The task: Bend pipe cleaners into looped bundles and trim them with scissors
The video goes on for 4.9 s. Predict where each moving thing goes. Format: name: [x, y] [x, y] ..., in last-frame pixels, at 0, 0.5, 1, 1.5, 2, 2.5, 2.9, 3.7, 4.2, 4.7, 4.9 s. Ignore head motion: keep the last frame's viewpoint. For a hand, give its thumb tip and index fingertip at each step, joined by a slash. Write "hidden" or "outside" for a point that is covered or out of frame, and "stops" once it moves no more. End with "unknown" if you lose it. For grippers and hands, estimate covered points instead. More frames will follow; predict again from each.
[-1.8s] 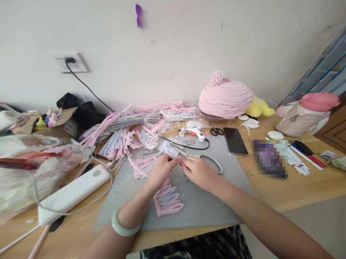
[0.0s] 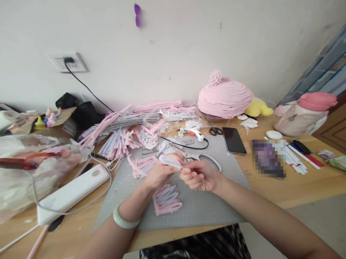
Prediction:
lavender pipe cleaner loop: [171, 161] [169, 152] [172, 150] [169, 171] [173, 185] [169, 152] [171, 150] [174, 150] [176, 155] stops
left hand: [183, 169]/[182, 165] [182, 158]/[180, 159] [180, 155]/[180, 158] [182, 174]/[182, 176] [184, 189]/[180, 193] [181, 161]/[177, 158] [182, 158]/[180, 158] [179, 152]/[175, 160] [178, 156]/[177, 158] [180, 156]/[178, 161] [180, 156]/[178, 162]
right hand: [181, 169]/[191, 171] [180, 160]/[181, 167] [180, 158]/[181, 166] [183, 177]/[190, 176] [184, 189]/[190, 189] [180, 164]/[179, 172] [182, 163]/[186, 173] [181, 159]/[182, 166] [184, 156]/[184, 163] stops

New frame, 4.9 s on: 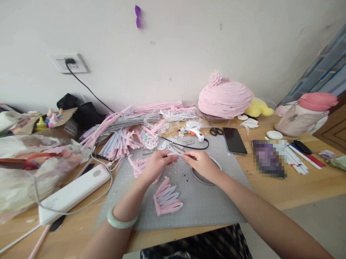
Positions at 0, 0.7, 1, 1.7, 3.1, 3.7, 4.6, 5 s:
lavender pipe cleaner loop: [175, 154] [179, 160] [181, 162] [178, 159] [171, 157] [170, 158] [175, 151] [176, 151]
left hand: [180, 156]/[178, 162] [178, 159]/[178, 168] [179, 162]/[179, 168] [173, 156]/[174, 162] [183, 163]/[176, 170] [182, 164]/[179, 175] [181, 152]/[180, 166] [183, 156]/[179, 168]
right hand: [183, 157]/[183, 163] [184, 163]/[185, 170] [184, 165]/[188, 174] [185, 163]/[190, 171] [181, 167]/[187, 174] [181, 170]/[182, 178] [182, 161]/[181, 165] [179, 164]/[183, 171]

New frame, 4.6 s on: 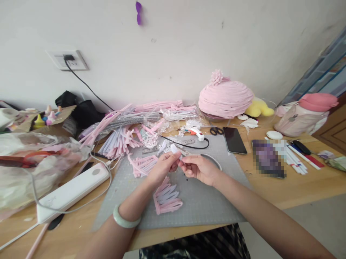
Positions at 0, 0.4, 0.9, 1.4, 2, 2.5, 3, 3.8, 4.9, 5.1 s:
lavender pipe cleaner loop: [175, 150] [176, 151] [180, 163] [181, 159] [180, 157] [176, 153] [178, 154] [171, 167] [172, 153] [172, 153]
left hand: [182, 152]/[180, 165] [183, 155]/[179, 168] [183, 156]/[174, 172] [181, 159]/[178, 169] [175, 156]/[176, 167] [171, 153]/[174, 159] [176, 154]/[173, 161] [174, 150]/[171, 159] [176, 150]/[170, 152] [176, 149]/[171, 152]
right hand: [182, 160]/[181, 165] [179, 164]/[183, 170] [181, 167]/[184, 173] [186, 160]/[192, 168] [186, 160]/[189, 169] [182, 160]/[187, 170] [287, 155]/[273, 154] stops

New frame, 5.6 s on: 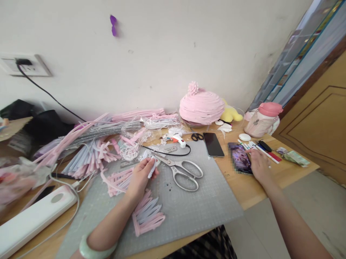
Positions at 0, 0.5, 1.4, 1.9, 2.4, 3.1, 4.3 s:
lavender pipe cleaner loop: [153, 168] [153, 168] [154, 168] [157, 165] [164, 166] [164, 166] [165, 169]
left hand: [158, 159]/[157, 166] [157, 159]/[156, 167] [157, 158]/[155, 167] [159, 161]/[155, 159] [166, 165]/[161, 166] [162, 165]/[164, 165] [164, 168]/[164, 178]
right hand: [253, 153]/[245, 153] [252, 153]/[243, 154] [252, 152]/[243, 155] [252, 152]/[243, 154] [245, 147]/[238, 147] [171, 163]/[175, 170] [170, 171]/[173, 178]

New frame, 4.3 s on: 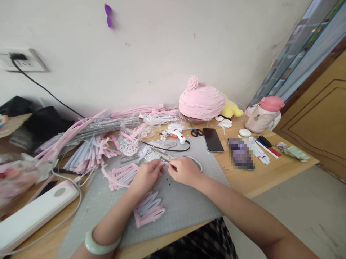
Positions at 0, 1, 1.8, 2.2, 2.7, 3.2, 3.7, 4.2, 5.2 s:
lavender pipe cleaner loop: [165, 164] [162, 163] [161, 162] [168, 149] [167, 147] [162, 151] [165, 152] [165, 153] [166, 156]
lavender pipe cleaner loop: [143, 153] [143, 153] [143, 153] [146, 150] [149, 146] [157, 154] [158, 154] [159, 154] [160, 158]
left hand: [164, 163]/[163, 173] [155, 163]/[152, 173] [152, 162]/[149, 171] [143, 158]/[140, 159] [153, 153]/[152, 158] [164, 162]/[161, 166] [166, 162]/[167, 164] [166, 163]/[165, 163] [172, 166]/[172, 168]
right hand: [170, 167]/[172, 173] [169, 167]/[172, 174] [169, 168]/[172, 176] [173, 157]/[173, 167] [169, 153]/[166, 165] [163, 161]/[165, 177] [161, 163]/[166, 178] [166, 160]/[167, 160] [164, 161]/[167, 164]

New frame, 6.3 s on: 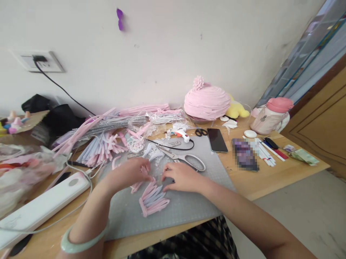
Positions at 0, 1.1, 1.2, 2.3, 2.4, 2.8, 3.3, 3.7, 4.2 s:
pink and lavender looped pipe cleaner bundle: [154, 199] [167, 151] [167, 151] [164, 151] [163, 151] [161, 151] [161, 153] [161, 153] [153, 150]
left hand: [152, 178]/[148, 175] [170, 160]/[170, 162] [171, 159]/[171, 161] [171, 158]/[172, 166] [171, 157]/[171, 166] [171, 157]/[170, 168] [171, 158]/[171, 170] [169, 156]/[168, 167] [162, 152]/[165, 157]
right hand: [163, 193]/[162, 183] [170, 155]/[172, 156] [170, 157]/[171, 158] [170, 157]/[172, 161] [169, 157]/[171, 162] [170, 157]/[172, 163] [168, 159]/[171, 163] [170, 159]/[171, 162] [185, 170]/[190, 168]

